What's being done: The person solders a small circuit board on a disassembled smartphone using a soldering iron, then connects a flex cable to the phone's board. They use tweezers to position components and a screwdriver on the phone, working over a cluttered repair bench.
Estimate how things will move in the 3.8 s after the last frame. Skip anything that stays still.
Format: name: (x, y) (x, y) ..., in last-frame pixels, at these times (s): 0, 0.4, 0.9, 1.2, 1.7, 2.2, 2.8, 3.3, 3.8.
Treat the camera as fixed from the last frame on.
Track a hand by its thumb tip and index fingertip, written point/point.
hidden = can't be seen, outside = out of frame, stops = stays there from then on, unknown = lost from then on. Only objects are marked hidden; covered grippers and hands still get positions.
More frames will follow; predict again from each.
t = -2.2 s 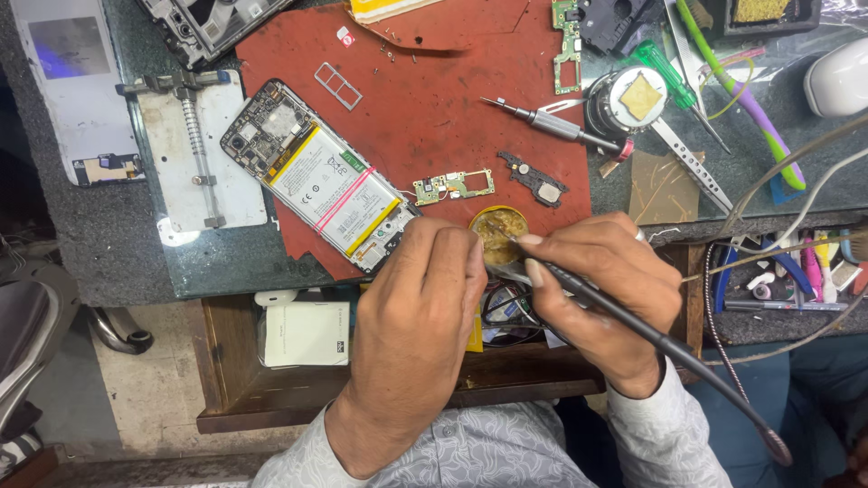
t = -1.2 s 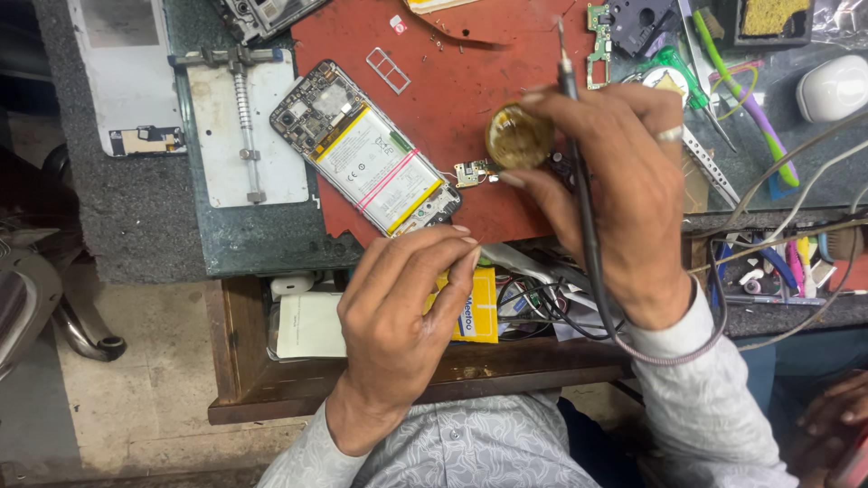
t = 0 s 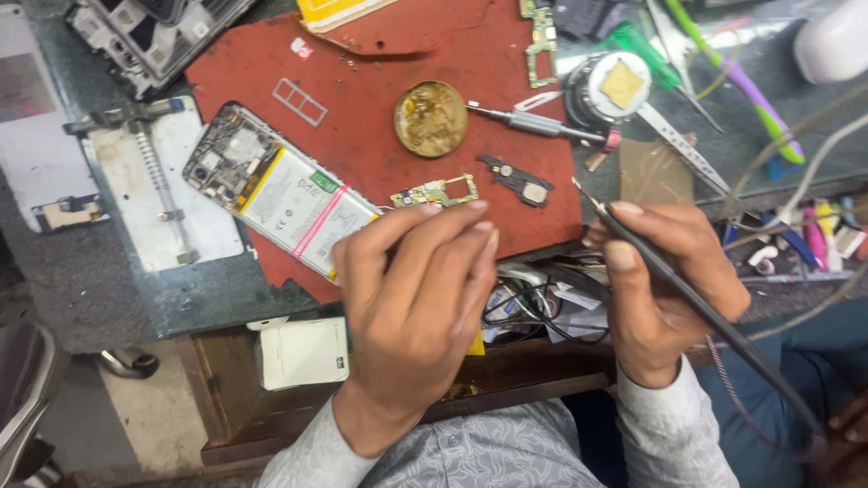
black soldering iron: (685, 291) (648, 308) (634, 295) (608, 295) (605, 277) (554, 255) (548, 264) (544, 309) (612, 329)
small green circuit board: (434, 194) (434, 194) (440, 195) (438, 196) (441, 196) (441, 195) (436, 224) (435, 238) (435, 237)
left hand: (488, 244)/(482, 232) (451, 240)/(438, 244) (443, 237)/(428, 237) (419, 240)/(407, 251) (435, 242)/(419, 252) (432, 240)/(418, 242) (431, 269)/(418, 262) (456, 290)/(446, 273) (459, 270)/(453, 259)
right hand: (618, 234)/(626, 209) (586, 255)/(588, 234) (572, 240)/(574, 223) (546, 246)/(546, 220) (555, 226)/(556, 197) (494, 191)/(494, 175) (490, 209)/(489, 194) (492, 254)/(489, 245) (566, 280)/(576, 224)

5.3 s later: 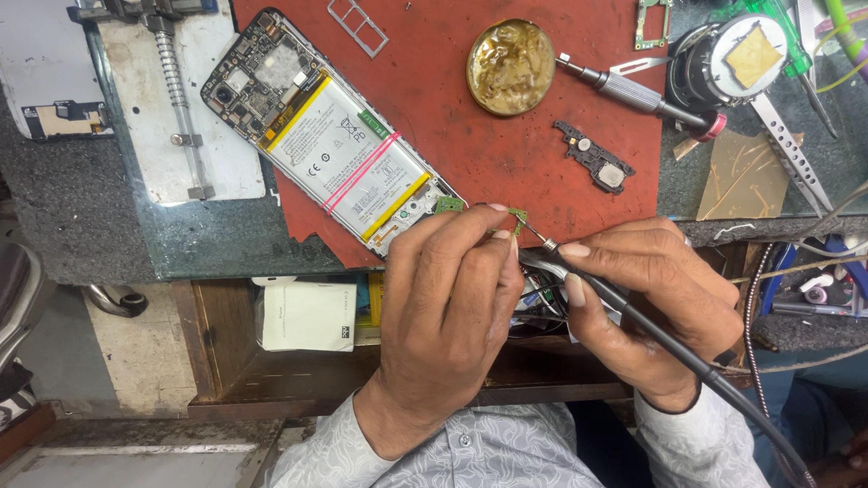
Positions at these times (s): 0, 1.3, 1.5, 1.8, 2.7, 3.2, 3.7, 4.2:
black soldering iron: (651, 329) (653, 328) (654, 328) (650, 326) (655, 328) (653, 326) (658, 326) (684, 326)
right hand: (568, 277)/(581, 246) (572, 274)/(585, 247) (571, 274)/(585, 245) (568, 274)/(583, 244) (573, 274)/(586, 244) (568, 271)/(582, 243) (576, 271)/(592, 245) (618, 261)/(633, 238)

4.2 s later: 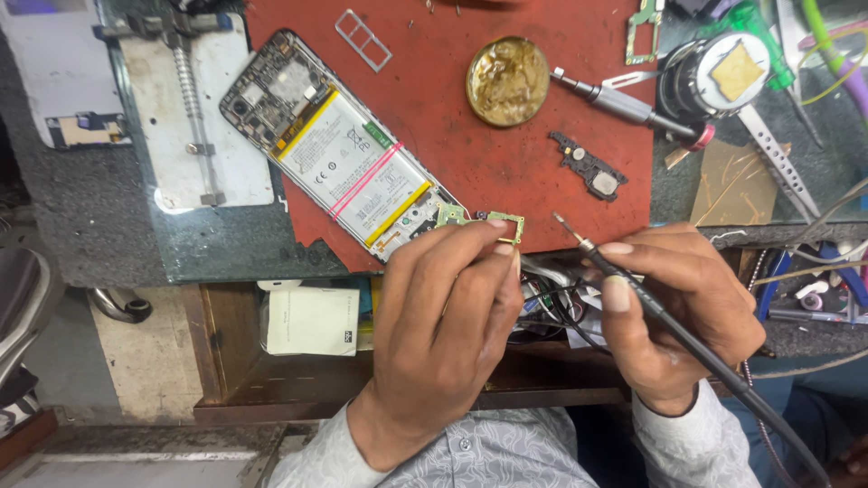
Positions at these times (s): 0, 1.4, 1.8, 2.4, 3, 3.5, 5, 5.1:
black soldering iron: (678, 329) (704, 286) (724, 320) (532, 423) (508, 406) (513, 381) (542, 341) (541, 341)
white spool of solder wire: hidden outside (223, 75) (398, 367) (363, 382) (358, 379) (356, 323) (356, 324)
left hand: (516, 256)/(508, 246) outside outside (438, 406)/(397, 351) (400, 409)/(375, 354) (418, 373)/(405, 354) (396, 277)/(366, 269) (395, 277)/(366, 269)
right hand: (614, 267)/(628, 244) (683, 231)/(686, 210) (706, 260)/(716, 218) (463, 374)/(464, 366) (456, 353)/(451, 356) (476, 337)/(473, 335) (478, 289)/(481, 261) (478, 290)/(483, 262)

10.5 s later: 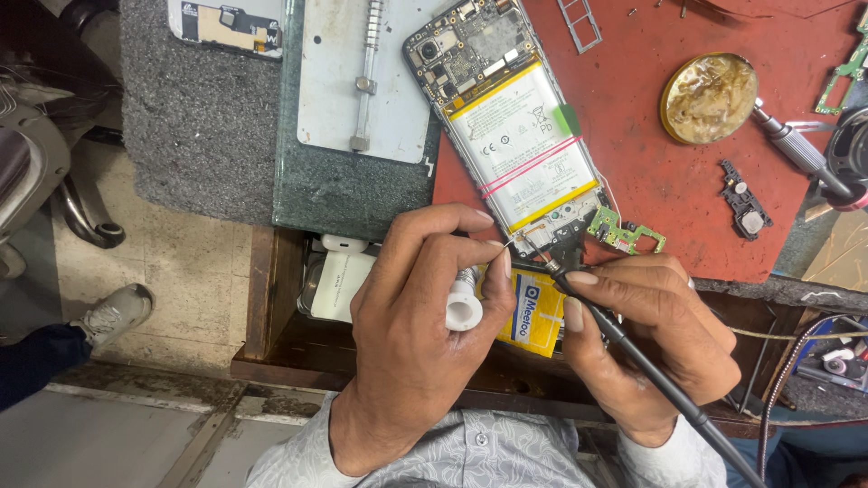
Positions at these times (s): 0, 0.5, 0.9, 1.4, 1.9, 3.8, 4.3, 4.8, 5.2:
black soldering iron: (637, 358) (638, 358) (639, 357) (651, 360) (666, 363) hidden hidden hidden hidden
white spool of solder wire: (462, 302) (463, 302) (464, 305) (465, 307) (459, 316) outside outside outside hidden
left hand: (506, 262)/(486, 250) (507, 263)/(487, 252) (508, 265)/(488, 253) (508, 270)/(488, 257) (506, 274)/(487, 260) outside (417, 205)/(429, 157) (598, 392)/(658, 404) outside/(700, 487)
right hand: (572, 293)/(591, 273) (573, 294)/(594, 276) (576, 294)/(596, 276) (606, 304)/(631, 288) (634, 317)/(661, 301) outside outside outside outside

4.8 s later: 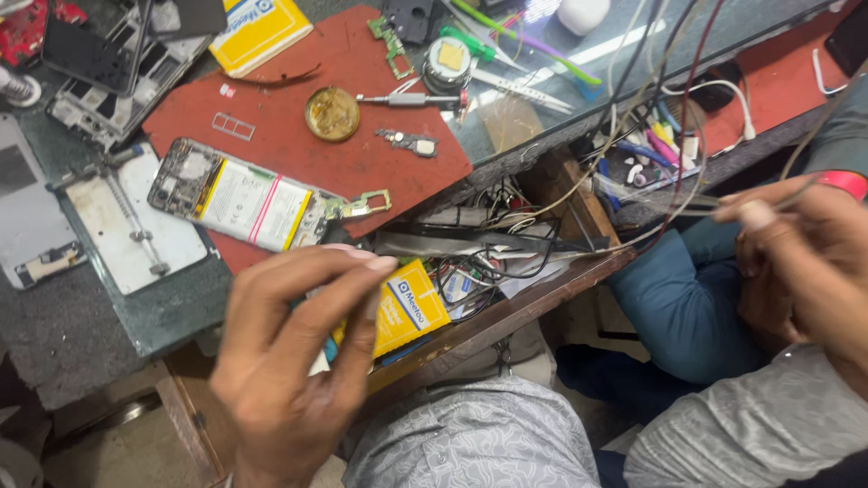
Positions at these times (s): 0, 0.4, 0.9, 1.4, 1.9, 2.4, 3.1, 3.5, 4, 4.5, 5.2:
grey probe cable: (698, 206) (644, 340) (486, 323) (485, 251) (369, 195) (410, 176) (412, 182) (371, 170) (390, 196) (403, 204) (400, 199)
grey probe cable: (698, 213) (648, 345) (488, 327) (481, 221) (503, 186) (526, 218) (505, 212) (485, 230) (459, 223) (457, 211) (452, 211)
left hand: (371, 296)/(368, 270) (513, 385)/(497, 308) (394, 443)/(415, 411) (390, 387)/(390, 371) (292, 319)/(288, 298) (346, 302)/(342, 285) (348, 304)/(343, 288) (294, 276)/(278, 257) (295, 262)/(281, 240) (292, 279)/(287, 238) (290, 274)/(286, 237)
right hand: (788, 211)/(765, 209) (688, 276)/(671, 278) (517, 297)/(506, 294) (418, 387)/(404, 362) (448, 304)/(451, 309) (396, 299)/(394, 284) (393, 289)/(394, 282) (394, 248)/(382, 234) (366, 236)/(363, 219) (366, 231)/(363, 211) (350, 234)/(341, 216)

